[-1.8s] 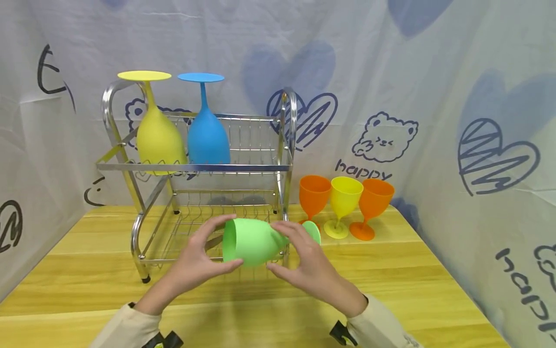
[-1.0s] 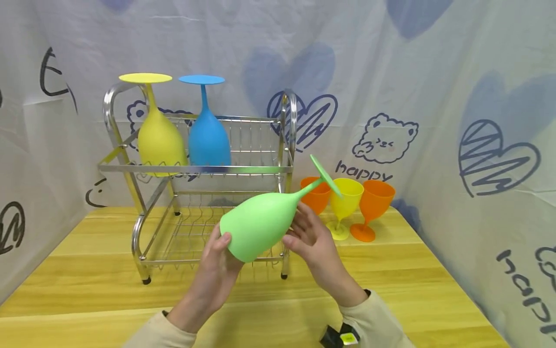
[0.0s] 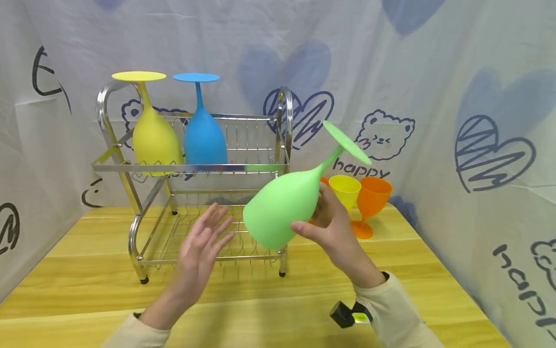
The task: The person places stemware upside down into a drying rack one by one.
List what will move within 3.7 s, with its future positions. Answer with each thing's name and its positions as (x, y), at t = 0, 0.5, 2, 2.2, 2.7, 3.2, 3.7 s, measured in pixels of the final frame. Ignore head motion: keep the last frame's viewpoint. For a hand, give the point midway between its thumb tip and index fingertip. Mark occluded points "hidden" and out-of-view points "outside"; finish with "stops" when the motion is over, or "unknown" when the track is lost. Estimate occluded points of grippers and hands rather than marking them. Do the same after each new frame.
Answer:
green plastic goblet: (288, 201) (304, 149) (244, 114) (243, 116) (244, 123) stops
left hand: (217, 211) (133, 167) (120, 143) stops
right hand: (292, 199) (303, 154) (248, 115) (247, 118) (247, 128) (251, 130) (247, 124)

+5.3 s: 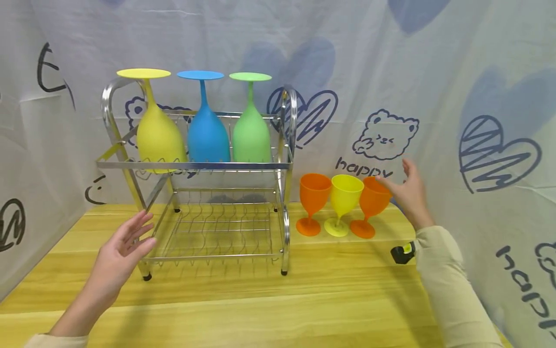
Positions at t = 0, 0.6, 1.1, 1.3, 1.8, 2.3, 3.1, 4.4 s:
orange plastic goblet: (374, 200) (373, 200) (373, 200) (376, 199) (388, 200) (356, 201) (292, 244) (264, 265)
left hand: (157, 221) (177, 231) (182, 235) (184, 237) (186, 232) (190, 229) (218, 236) (256, 255)
right hand: (384, 166) (378, 188) (372, 193) (375, 194) (388, 190) (354, 195) (289, 240) (261, 259)

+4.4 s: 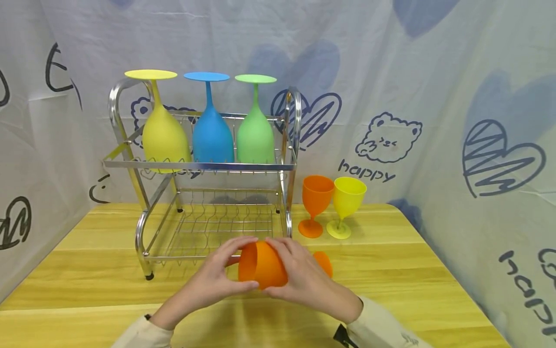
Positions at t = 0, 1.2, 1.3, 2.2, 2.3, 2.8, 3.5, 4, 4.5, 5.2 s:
orange plastic goblet: (268, 265) (272, 238) (273, 238) (276, 233) (273, 232) (253, 231) (220, 225) (188, 225) (179, 225) (181, 223)
left hand: (258, 255) (243, 232) (244, 232) (167, 211) (151, 209) (150, 217) stops
right hand: (263, 260) (283, 229) (281, 231) (279, 225) (275, 225) (254, 223) (222, 218) (192, 218) (183, 218) (188, 211)

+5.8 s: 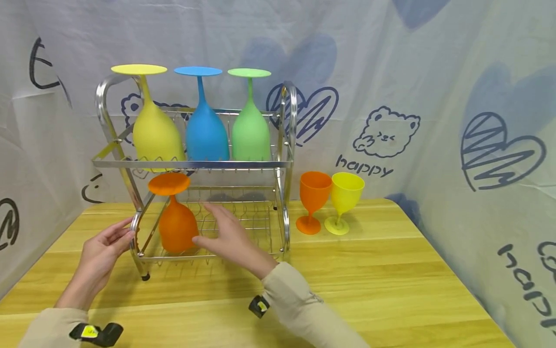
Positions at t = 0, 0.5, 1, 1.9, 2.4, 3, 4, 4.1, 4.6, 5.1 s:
yellow plastic goblet: (346, 195) (346, 195) (346, 195) (346, 195) (350, 196) (354, 199) (282, 242) (279, 248) (266, 263) (266, 260)
left hand: (142, 219) (141, 226) (133, 229) (169, 239) (171, 241) (179, 241) (230, 240) (234, 243) (251, 251) (249, 250)
right hand: (200, 218) (263, 219) (344, 182) (346, 192) (349, 195) (352, 198) (284, 242) (279, 247) (266, 259) (265, 257)

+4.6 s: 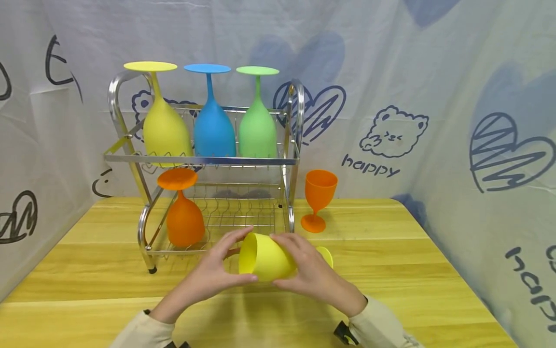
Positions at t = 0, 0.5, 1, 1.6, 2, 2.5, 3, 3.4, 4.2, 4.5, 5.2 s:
yellow plastic goblet: (270, 259) (270, 256) (257, 222) (268, 228) (269, 230) (261, 224) (252, 223) (244, 221) (224, 215) stops
left hand: (256, 247) (254, 246) (227, 222) (240, 228) (243, 227) (203, 218) (141, 210) (150, 214) stops
right hand: (271, 256) (270, 253) (284, 239) (281, 220) (277, 223) (267, 217) (255, 216) (246, 214) (223, 208) (221, 206) (222, 204)

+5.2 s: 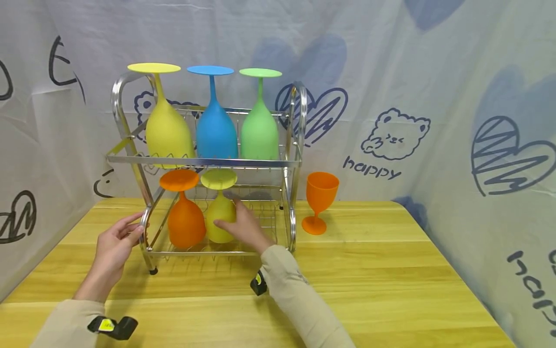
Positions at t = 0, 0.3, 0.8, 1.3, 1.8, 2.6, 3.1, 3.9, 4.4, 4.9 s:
orange plastic goblet: (321, 194) (321, 194) (321, 194) (321, 194) (321, 194) (320, 195) (328, 197) (296, 235) (274, 258) (268, 270)
left hand: (149, 214) (149, 215) (147, 222) (149, 218) (184, 226) (211, 246) (217, 249) (234, 244) (252, 248) (261, 258)
right hand: (224, 205) (231, 206) (236, 223) (319, 206) (332, 187) (319, 194) (331, 194) (300, 232) (277, 254) (270, 264)

